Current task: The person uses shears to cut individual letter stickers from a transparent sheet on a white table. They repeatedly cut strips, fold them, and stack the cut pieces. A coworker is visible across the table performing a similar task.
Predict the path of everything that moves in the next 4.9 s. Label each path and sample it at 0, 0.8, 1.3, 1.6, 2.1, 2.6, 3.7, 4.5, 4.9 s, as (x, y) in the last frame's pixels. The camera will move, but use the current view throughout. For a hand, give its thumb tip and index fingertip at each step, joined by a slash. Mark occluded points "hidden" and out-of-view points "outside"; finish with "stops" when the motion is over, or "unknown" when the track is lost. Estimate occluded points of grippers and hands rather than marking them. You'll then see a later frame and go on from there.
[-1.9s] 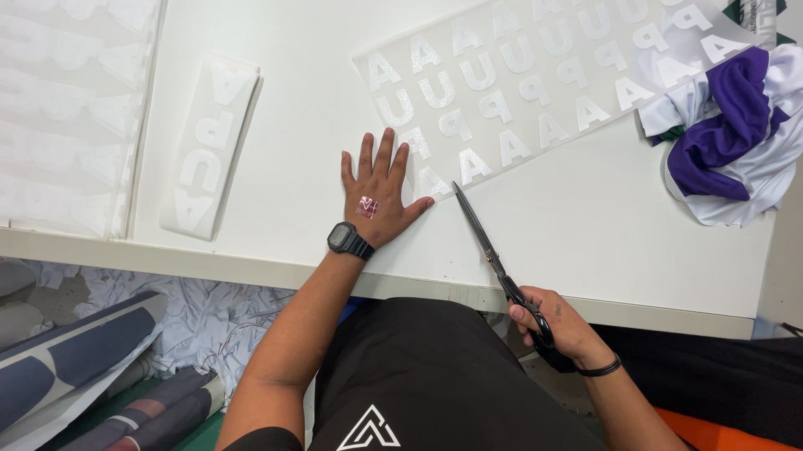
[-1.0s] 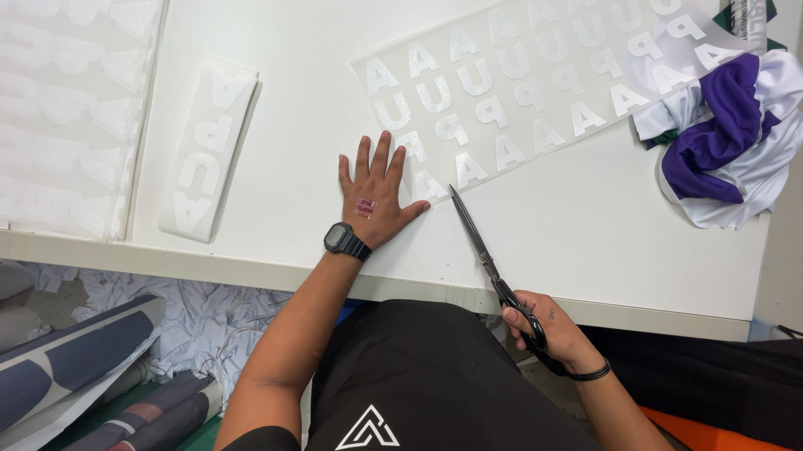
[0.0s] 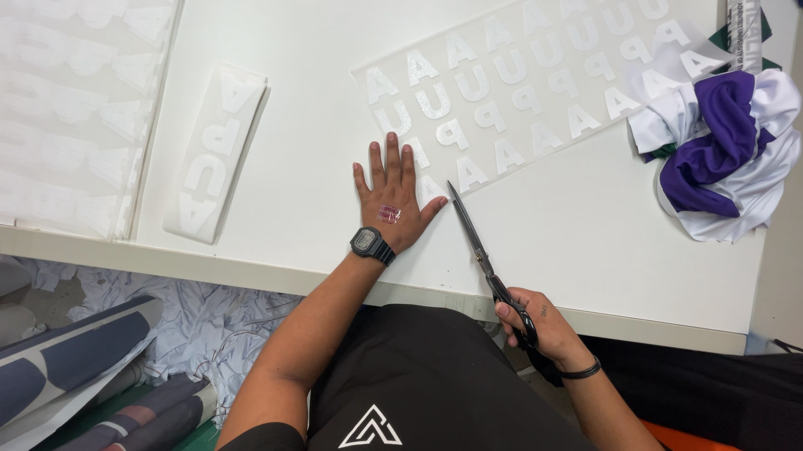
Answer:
black-handled shears: (482, 258) (474, 246) (462, 207) (455, 188) (439, 153) (429, 119) (486, 270) stops
transparent sheet of white letters: (533, 94) (519, 99) (517, 85) (517, 81) (515, 76) (534, 67) (555, 105) stops
AUPA letter strip: hidden hidden hidden hidden hidden (381, 130) (359, 120) stops
left hand: (443, 200)/(407, 147) (438, 204)/(400, 152) (442, 198)/(405, 145) (443, 196)/(406, 145) (445, 196)/(407, 145) (421, 203)/(390, 144) (448, 196)/(422, 124) (450, 200)/(423, 130) (451, 193)/(423, 137)
right hand: (494, 301)/(504, 319) (486, 285)/(497, 301) (473, 235)/(480, 254) (467, 216)/(475, 237) (453, 176)/(460, 199) (453, 141)/(448, 165) (492, 312)/(493, 327) (489, 312)/(491, 328) (485, 313)/(487, 329)

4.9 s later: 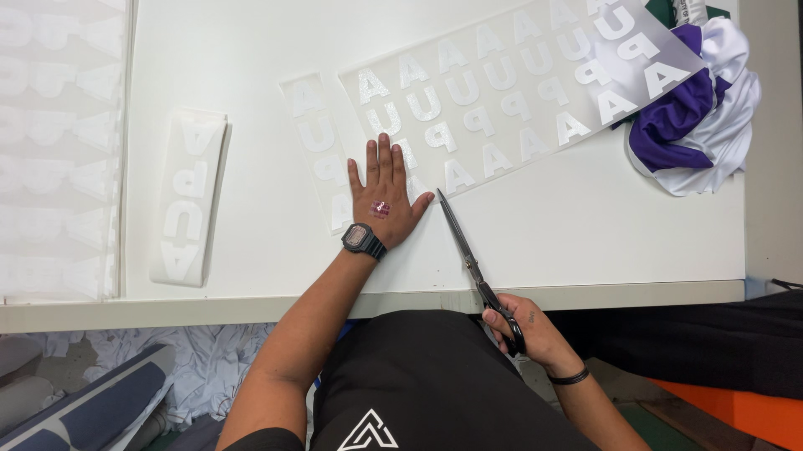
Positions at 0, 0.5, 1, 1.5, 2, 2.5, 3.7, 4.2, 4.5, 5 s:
black-handled shears: (473, 267) (465, 252) (452, 214) (433, 159) (441, 139) (516, 289) (488, 261) (486, 263) (485, 255) (474, 221)
transparent sheet of white letters: (512, 98) (512, 96) (513, 95) (512, 88) (538, 82) (536, 92) (527, 102) stops
AUPA letter strip: hidden hidden hidden hidden (369, 141) (346, 145) stops
left hand: (431, 195)/(394, 145) (430, 195)/(393, 146) (430, 194)/(394, 144) (432, 192)/(396, 140) (411, 197)/(375, 143) (458, 184)/(427, 130) (443, 199)/(417, 142) (452, 188)/(423, 138) stops
right hand: (482, 309)/(488, 324) (475, 292)/(483, 309) (461, 245)/(467, 265) (443, 182)/(447, 205) (464, 167)/(457, 191) (534, 329)/(527, 343) (499, 299)/(492, 312) (495, 299)/(494, 317) (494, 289)/(497, 310) (483, 252)/(486, 274)

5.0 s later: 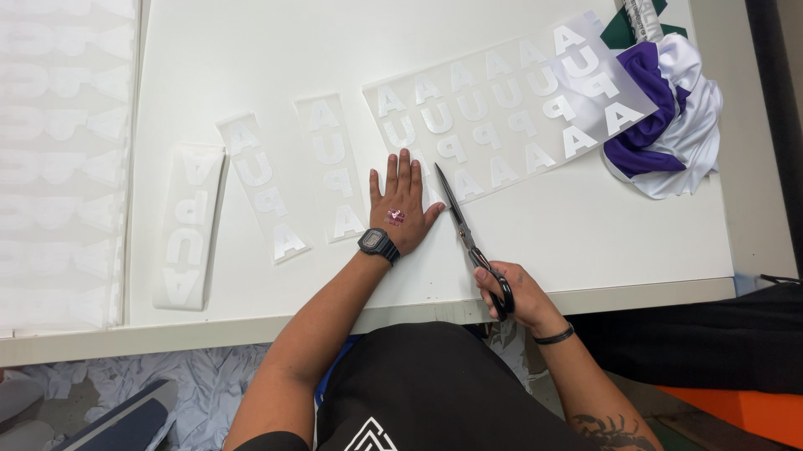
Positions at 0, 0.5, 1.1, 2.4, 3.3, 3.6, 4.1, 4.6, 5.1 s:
black-handled shears: (465, 236) (449, 187) (438, 135) (495, 272) (490, 267) (483, 247) (475, 215) (460, 158) (496, 170)
transparent sheet of white letters: (502, 115) (504, 117) (529, 102) (514, 123) (510, 124) (510, 124) (507, 124) (505, 121) (525, 114)
AUPA letter strip: hidden hidden (390, 153) (328, 176) stops
left hand: (442, 204)/(414, 161) (442, 202)/(415, 159) (429, 210)/(402, 164) (453, 207)/(434, 158) (458, 204)/(431, 161) (459, 203)/(432, 160) (459, 202)/(433, 158) (459, 200)/(433, 157) (421, 214)/(396, 169)
right hand: (477, 265)/(482, 287) (460, 211)/(464, 234) (449, 149)/(450, 175) (508, 308)/(505, 326) (499, 303)/(503, 323) (494, 283)/(495, 304) (487, 246)/(488, 268) (462, 171)/(466, 198) (524, 205)/(503, 223)

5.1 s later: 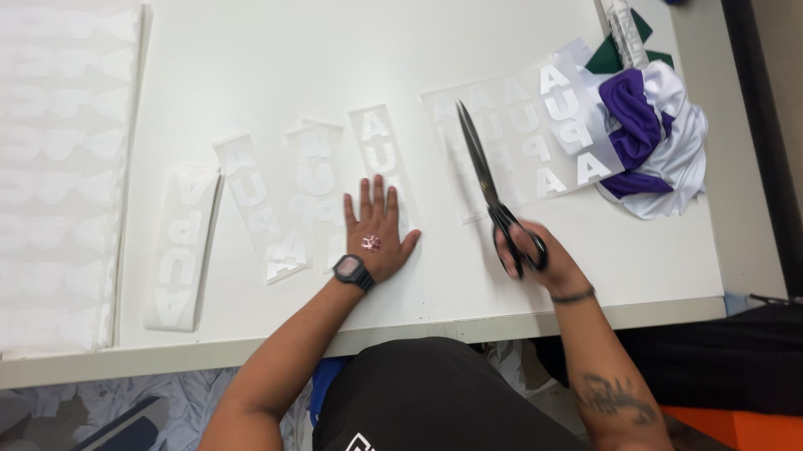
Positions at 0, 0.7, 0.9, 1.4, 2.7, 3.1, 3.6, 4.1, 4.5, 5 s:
black-handled shears: (489, 190) (512, 305) (502, 291) (501, 288) (487, 243) (478, 212) (458, 152) (528, 184) (582, 221) (546, 275)
transparent sheet of white letters: (517, 135) (494, 149) (491, 151) (491, 152) (489, 149) (490, 147) (490, 145) (515, 140) stops
left hand: (416, 232)/(391, 187) (459, 218)/(443, 173) (459, 218)/(442, 172) (459, 218)/(444, 174) (465, 218)/(443, 176) (465, 217)/(444, 173) (464, 217)/(443, 174) (480, 223)/(488, 189) outside (532, 160)/(514, 163)
right hand: (516, 226)/(497, 242) (527, 349)/(524, 367) (514, 328)/(512, 348) (513, 328)/(513, 348) (498, 275)/(498, 296) (489, 237)/(488, 259) (461, 156)/(463, 186) (556, 264)/(513, 247) (587, 298)/(548, 282) (525, 328)/(521, 323)

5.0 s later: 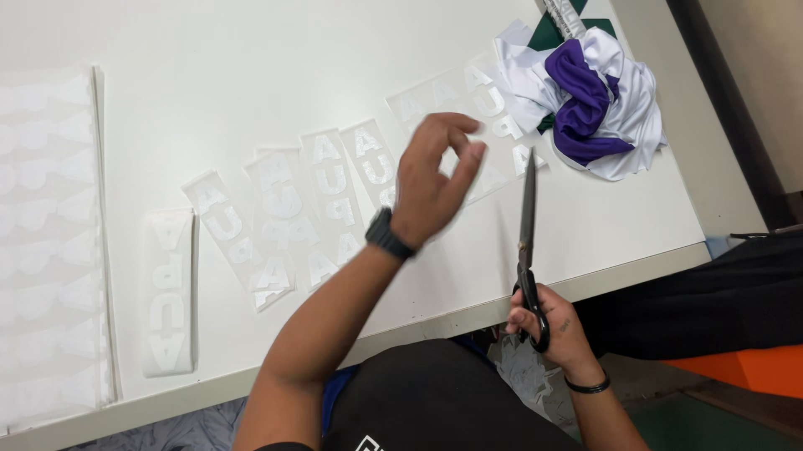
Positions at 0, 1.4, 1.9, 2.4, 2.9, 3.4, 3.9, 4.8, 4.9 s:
black-handled shears: (524, 254) (487, 286) (486, 284) (475, 258) (462, 217) (440, 162) (499, 211) (509, 280) (509, 279)
transparent sheet of white letters: (467, 132) (453, 154) (452, 152) (451, 150) (452, 149) (452, 148) (470, 144) (462, 149) hidden
left hand: (477, 148)/(461, 153) (439, 217)/(420, 176) unknown
right hand: (513, 309)/(511, 305) (498, 322)/(503, 342) (496, 320)/(502, 340) (485, 287)/(487, 308) (475, 245)/(477, 266) (442, 174)/(448, 199) (529, 251)/(512, 265) (522, 312)/(526, 333) (522, 313)/(522, 331)

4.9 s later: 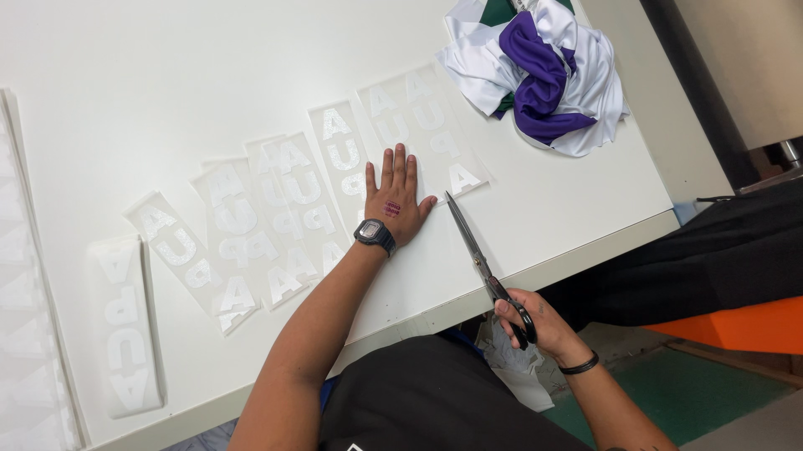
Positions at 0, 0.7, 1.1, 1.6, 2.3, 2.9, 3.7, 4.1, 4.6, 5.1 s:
black-handled shears: (482, 266) (480, 266) (475, 251) (451, 196) (439, 133) (515, 291) (498, 269) (497, 269) (493, 260) (488, 245)
transparent sheet of white letters: hidden hidden hidden (420, 135) (450, 124) (438, 133) (431, 137) (426, 139) (425, 139) hidden
AUPA letter strip: hidden hidden hidden hidden (380, 151) (370, 173) stops
right hand: (497, 299)/(499, 316) (491, 301)/(500, 320) (488, 283)/(494, 302) (464, 217)/(467, 239) (460, 155)/(455, 179) (535, 334)/(532, 351) (509, 308)/(515, 327) (506, 309)/(515, 329) (504, 296)/(513, 317) (497, 275)/(504, 297)

